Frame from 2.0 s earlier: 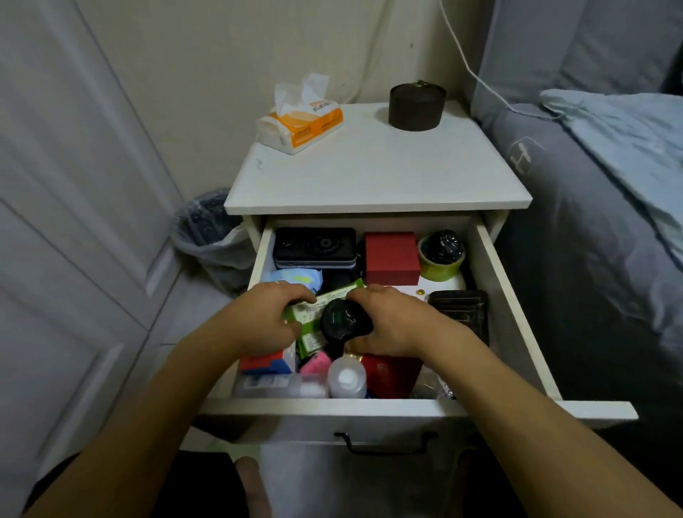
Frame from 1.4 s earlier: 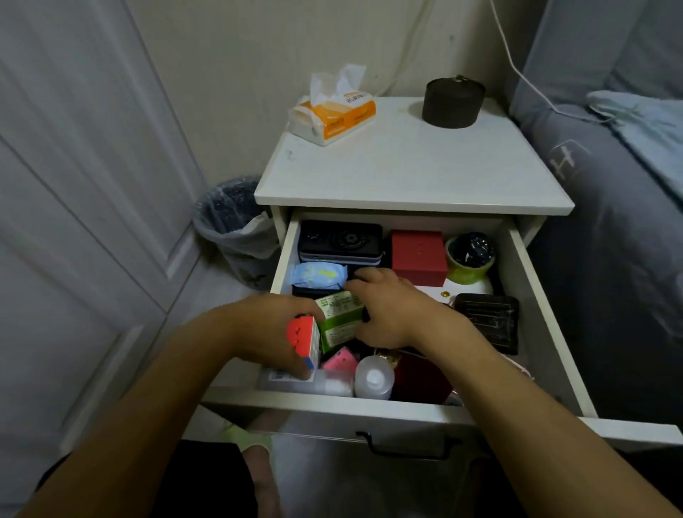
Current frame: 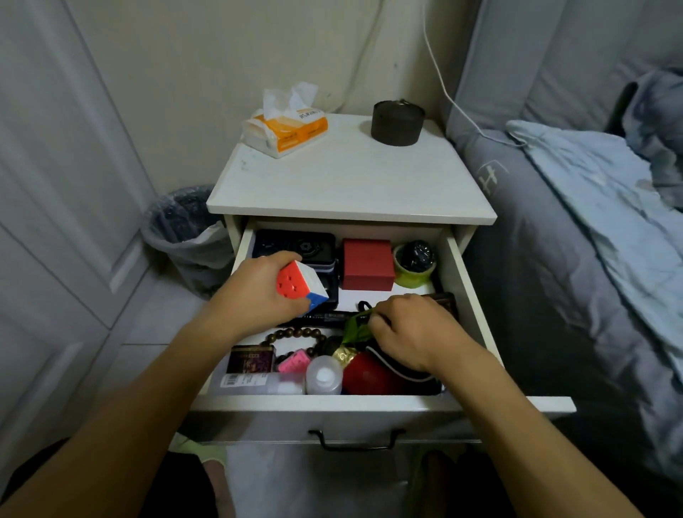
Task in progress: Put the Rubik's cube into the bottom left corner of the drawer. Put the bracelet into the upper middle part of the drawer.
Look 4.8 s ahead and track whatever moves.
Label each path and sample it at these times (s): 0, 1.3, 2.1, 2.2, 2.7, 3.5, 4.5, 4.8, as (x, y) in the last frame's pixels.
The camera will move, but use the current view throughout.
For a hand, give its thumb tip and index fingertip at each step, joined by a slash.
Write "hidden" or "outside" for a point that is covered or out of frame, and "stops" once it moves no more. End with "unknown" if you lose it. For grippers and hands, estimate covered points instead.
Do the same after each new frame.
Rubik's cube: (301, 284) (338, 291) (268, 290) (250, 289) (258, 301) (270, 314) (264, 309) (262, 307)
green wet wipes pack: (359, 328) (416, 362) (446, 357) stops
brown bead bracelet: (293, 344) (293, 344) (293, 337) (282, 337) (289, 348) (320, 322) (344, 280) (361, 274)
black handheld gadget: (326, 319) (418, 275) (417, 299) stops
left hand: (309, 298)/(301, 251) (341, 304)/(337, 261) (276, 308)/(278, 261) (263, 310)/(264, 261) (271, 322)/(273, 277) (271, 316)/(278, 279) (335, 256)/(343, 262) (341, 273)/(347, 264)
right hand: (374, 313)/(383, 325) (400, 300)/(424, 308) (321, 314)/(318, 312) (300, 324)/(293, 319) (305, 340)/(294, 337) (323, 302)/(316, 301) (367, 283)/(370, 276) (382, 267)/(384, 262)

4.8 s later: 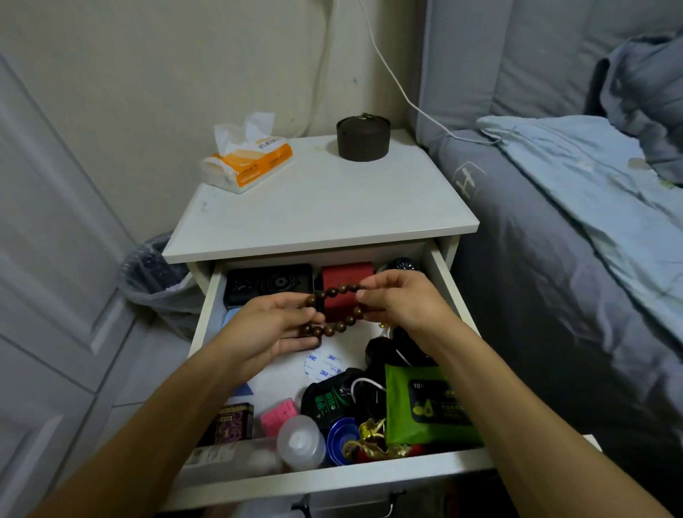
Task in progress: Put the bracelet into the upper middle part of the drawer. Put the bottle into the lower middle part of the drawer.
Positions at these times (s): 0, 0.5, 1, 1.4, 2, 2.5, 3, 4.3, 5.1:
brown bead bracelet: (334, 310) (343, 285) (351, 279) stops
translucent spray bottle: (301, 442) (301, 442) (301, 442) (301, 442) (301, 442) (306, 423) (318, 375) (377, 305) (377, 305)
translucent spray bottle with barcode: (229, 459) (229, 459) (229, 459) (229, 459) (229, 459) (232, 459) (250, 410) (343, 312) (343, 312)
left hand: (312, 312)/(318, 301) (326, 294)/(332, 273) (336, 293)/(339, 280) (306, 318)/(313, 313) (228, 410)/(243, 393) (252, 427)/(267, 421) (265, 386)/(276, 367) (321, 372)/(321, 353) (298, 386)/(301, 363)
right hand: (356, 299)/(358, 292) (367, 297)/(367, 289) (378, 306)/(361, 287) (342, 329)/(328, 322) (262, 395)/(267, 400) (296, 414)/(290, 387) (313, 355)/(317, 333) (355, 338)/(370, 349) (347, 354)/(354, 344)

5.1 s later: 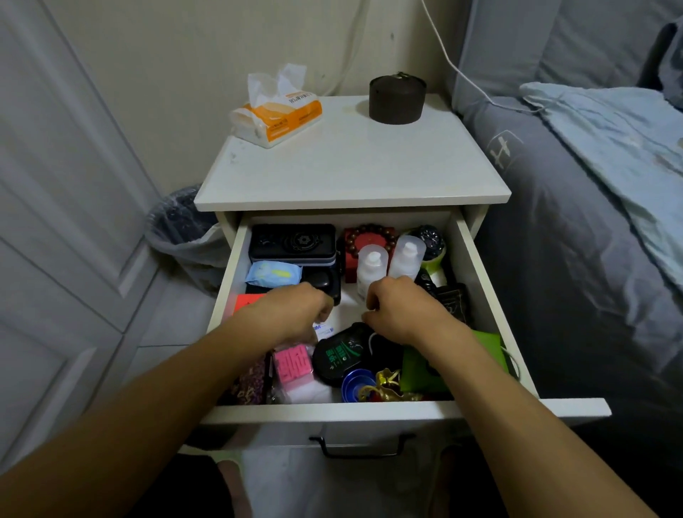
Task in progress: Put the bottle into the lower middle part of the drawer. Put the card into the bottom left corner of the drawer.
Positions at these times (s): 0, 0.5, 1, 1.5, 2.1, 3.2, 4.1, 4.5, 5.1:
small card with 3M adhesive backing: (323, 330) (323, 330) (318, 330) (310, 335) (311, 283) (299, 242) stops
small pink box: (292, 365) (292, 365) (292, 365) (292, 365) (292, 365) (292, 365) (292, 365) (295, 335) (283, 317)
dark maroon card box: (250, 385) (250, 385) (250, 385) (250, 385) (250, 385) (250, 385) (243, 376) (249, 368) (226, 345)
left hand: (315, 338)/(320, 318) (312, 341)/(321, 309) (309, 342)/(328, 308) (306, 348)/(312, 315) (303, 293)/(298, 293) (299, 240)/(272, 256) (261, 379)/(276, 344) (260, 378)/(276, 347) (239, 344)/(250, 322)
right hand: (365, 312)/(372, 304) (342, 345)/(343, 333) (340, 341)/(344, 330) (340, 340)/(345, 330) (332, 280)/(330, 285) (321, 282)/(318, 292) (311, 385)/(292, 345) (299, 358)/(303, 330) (298, 320)/(307, 309)

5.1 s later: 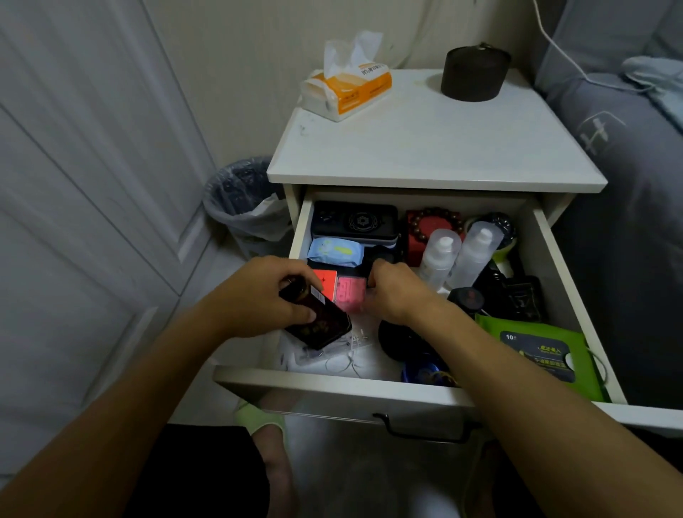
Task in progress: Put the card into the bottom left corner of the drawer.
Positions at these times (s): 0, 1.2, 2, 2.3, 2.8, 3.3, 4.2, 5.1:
dark maroon card box: (316, 313) (325, 289) (388, 279) (390, 275) (395, 282) hidden hidden (384, 310)
slim clear plastic case: (326, 349) (377, 319) (484, 306) hidden hidden hidden (564, 346) (564, 346)
black oval case with green print: (399, 340) (399, 340) (399, 340) (399, 340) (398, 328) (420, 314) (443, 263) (433, 254)
black oval case with green print: (464, 340) (464, 340) (464, 340) (464, 340) (464, 340) (464, 340) (464, 340) (480, 312)
left hand: (312, 315)/(325, 294) (324, 285)/(322, 264) (383, 278)/(381, 256) (389, 276)/(380, 254) (401, 279)/(383, 266) (433, 285)/(415, 290) (428, 260)/(422, 233) (407, 245)/(399, 233)
right hand: (362, 297)/(372, 287) (398, 288)/(397, 295) (483, 285)/(485, 278) (439, 306)/(429, 304) (415, 336)/(399, 299) (425, 344)/(428, 292) (496, 299)/(470, 292) (472, 329)/(479, 288)

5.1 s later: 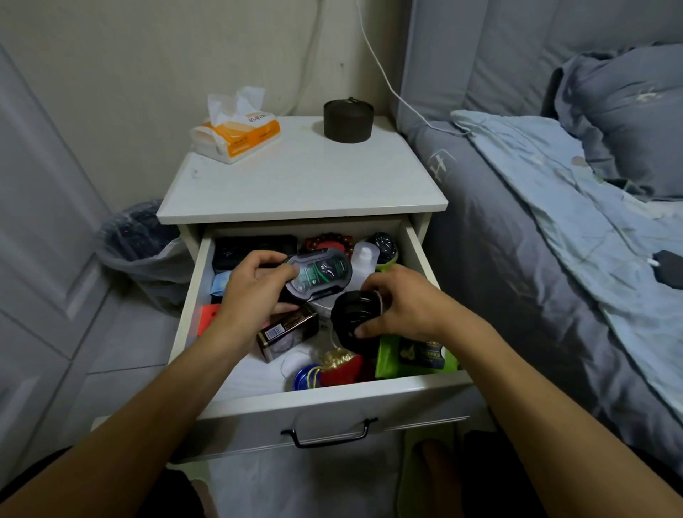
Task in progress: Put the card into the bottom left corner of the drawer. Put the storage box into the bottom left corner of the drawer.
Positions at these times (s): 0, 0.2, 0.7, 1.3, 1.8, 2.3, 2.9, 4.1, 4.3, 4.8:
dark maroon card box: (287, 332) (287, 332) (287, 332) (287, 332) (287, 332) (260, 343) (246, 331) hidden hidden (226, 346)
slim clear plastic case: (320, 320) (320, 320) (320, 320) hidden hidden hidden hidden hidden hidden (222, 316)
black oval case with green print: (317, 273) (300, 265) (236, 285) (216, 388) (211, 391) (218, 389) stops
black oval case with green print: (356, 317) (351, 304) (324, 283) (222, 347) (212, 370) stops
left hand: (294, 268)/(288, 259) (276, 267)/(274, 258) (213, 299)/(227, 270) (200, 387)/(226, 376) (219, 378)/(219, 369) (217, 390)/(233, 355) (208, 348)/(208, 333) (272, 377)/(265, 326) (270, 377)/(266, 324) (253, 311)/(257, 290)
right hand: (355, 333)/(359, 297) (349, 304)/(358, 285) (342, 278)/(342, 266) (255, 353)/(270, 321) (256, 383)/(231, 358) (265, 360)/(273, 361) (266, 336)/(269, 324) (312, 315)/(304, 314) (316, 308)/(314, 304) (268, 321)/(272, 317)

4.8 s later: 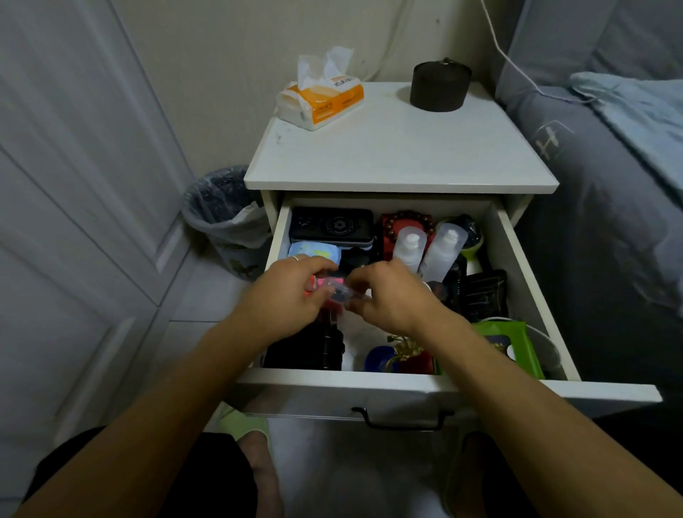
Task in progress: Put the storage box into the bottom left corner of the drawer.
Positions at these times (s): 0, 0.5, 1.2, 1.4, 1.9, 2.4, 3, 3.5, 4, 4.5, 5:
slim clear plastic case: (336, 289) (329, 265) (321, 302) (314, 302) (313, 305) (316, 307) (327, 309) (329, 307) (327, 308) (321, 308) (355, 279)
left hand: (333, 285)/(337, 264) (304, 264)/(309, 256) (289, 306)/(295, 301) (293, 306)/(296, 301) (298, 309)/(296, 307) (300, 305)/(296, 301) (307, 304)/(311, 305) (310, 313)/(300, 299) (301, 314)/(294, 303) (301, 293)/(305, 278) (338, 288)/(346, 276)
right hand: (346, 297)/(349, 294) (391, 290)/(381, 267) (348, 304)/(341, 304) (335, 303)/(320, 303) (340, 303)/(327, 302) (339, 304)/(343, 305) (342, 313)/(353, 314) (338, 310)/(351, 314) (338, 310)/(355, 313) (327, 301)/(348, 301) (367, 279)/(374, 284)

